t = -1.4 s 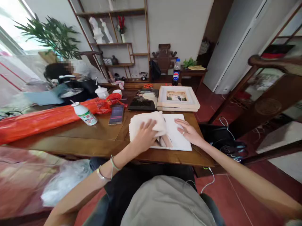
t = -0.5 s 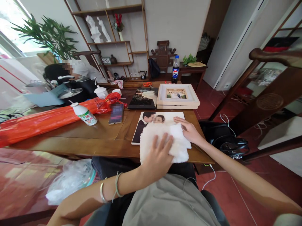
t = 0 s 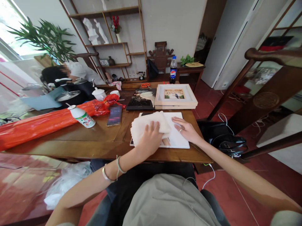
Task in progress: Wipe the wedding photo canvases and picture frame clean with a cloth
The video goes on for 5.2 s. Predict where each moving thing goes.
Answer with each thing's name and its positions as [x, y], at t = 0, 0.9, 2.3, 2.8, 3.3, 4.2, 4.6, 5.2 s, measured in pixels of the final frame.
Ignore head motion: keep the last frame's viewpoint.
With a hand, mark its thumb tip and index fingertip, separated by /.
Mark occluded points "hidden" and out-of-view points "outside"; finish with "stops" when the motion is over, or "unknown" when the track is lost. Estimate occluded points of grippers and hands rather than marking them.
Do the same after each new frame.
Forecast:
white cleaning cloth: [150, 127] [170, 113] [168, 145] [157, 127] [154, 125] [152, 116] [154, 137] [147, 115]
left hand: [159, 135]/[160, 133] [176, 117]/[178, 116] [179, 158]/[179, 154] [171, 137]/[170, 134] [166, 133]/[167, 131] [159, 124]/[159, 121] [158, 152]/[161, 150] [150, 121]/[153, 120]

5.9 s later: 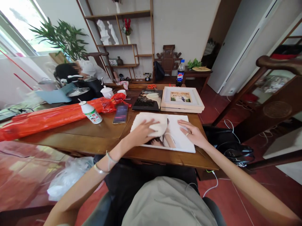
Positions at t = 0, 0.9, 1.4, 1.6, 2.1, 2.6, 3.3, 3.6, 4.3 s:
white cleaning cloth: [149, 126] [147, 125] [166, 146] [157, 130] [165, 145] [141, 130] [151, 116] [165, 149] [165, 137]
left hand: [152, 135]/[157, 134] [152, 133]/[157, 131] [171, 163]/[174, 160] [164, 141]/[168, 137] [172, 163]/[173, 161] [149, 139]/[152, 137] [157, 123]/[158, 123] [171, 167]/[172, 164] [174, 152]/[174, 150]

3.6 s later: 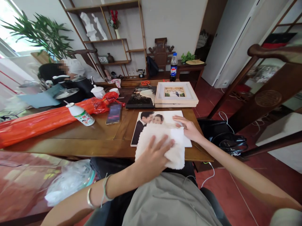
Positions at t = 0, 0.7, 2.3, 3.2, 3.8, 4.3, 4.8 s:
white cleaning cloth: [160, 146] [160, 133] [169, 112] [142, 121] [143, 112] [148, 138] [147, 125]
left hand: [167, 162]/[168, 159] [170, 147]/[170, 146] [180, 113]/[180, 115] [145, 132]/[149, 133] [147, 120]/[149, 117] [151, 152]/[152, 151] [153, 137]/[156, 135]

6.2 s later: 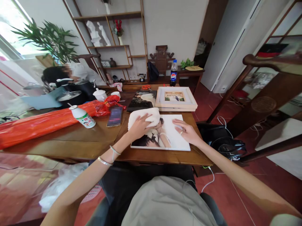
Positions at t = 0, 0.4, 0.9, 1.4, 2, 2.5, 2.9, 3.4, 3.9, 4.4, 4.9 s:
white cleaning cloth: [144, 119] [150, 125] [150, 120] [162, 144] [152, 128] [149, 119] [155, 131] [152, 119] [165, 142] [156, 138] [153, 121]
left hand: [152, 126]/[154, 123] [158, 136]/[160, 134] [158, 129]/[160, 126] [169, 159]/[171, 156] [163, 139]/[163, 136] [159, 126]/[160, 124] [164, 143]/[166, 140] [162, 129]/[163, 126] [176, 155]/[174, 152] [169, 148]/[168, 144] [166, 128]/[165, 126]

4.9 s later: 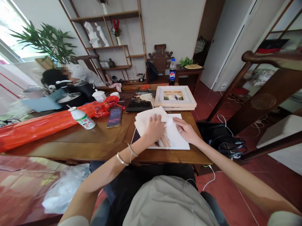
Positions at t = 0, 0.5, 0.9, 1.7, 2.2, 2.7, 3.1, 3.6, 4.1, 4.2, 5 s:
white cleaning cloth: [151, 121] [160, 131] [163, 142] [158, 117] [138, 125] [150, 144] [140, 120] [149, 133] [148, 133] [154, 140] [153, 132]
left hand: [165, 128]/[164, 126] [172, 142]/[172, 136] [171, 152]/[171, 149] [165, 119]/[165, 119] [144, 133]/[148, 132] [154, 158]/[158, 158] [147, 127]/[151, 123] [156, 144]/[159, 141] [158, 144]/[160, 141] [161, 150]/[163, 148] [158, 144]/[162, 142]

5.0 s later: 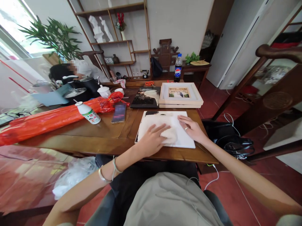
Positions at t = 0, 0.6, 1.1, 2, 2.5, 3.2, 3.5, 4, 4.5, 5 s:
white cleaning cloth: [158, 129] [154, 132] [161, 118] [173, 112] [161, 113] [151, 136] [145, 115] [161, 136] [155, 128] [163, 115]
left hand: [162, 141]/[167, 139] [162, 145]/[165, 143] [168, 129]/[170, 128] [184, 116]/[182, 117] [168, 118]/[165, 119] [157, 148]/[159, 149] [153, 122]/[156, 118] [168, 148]/[170, 147] [164, 138]/[166, 136] [171, 124]/[172, 122]

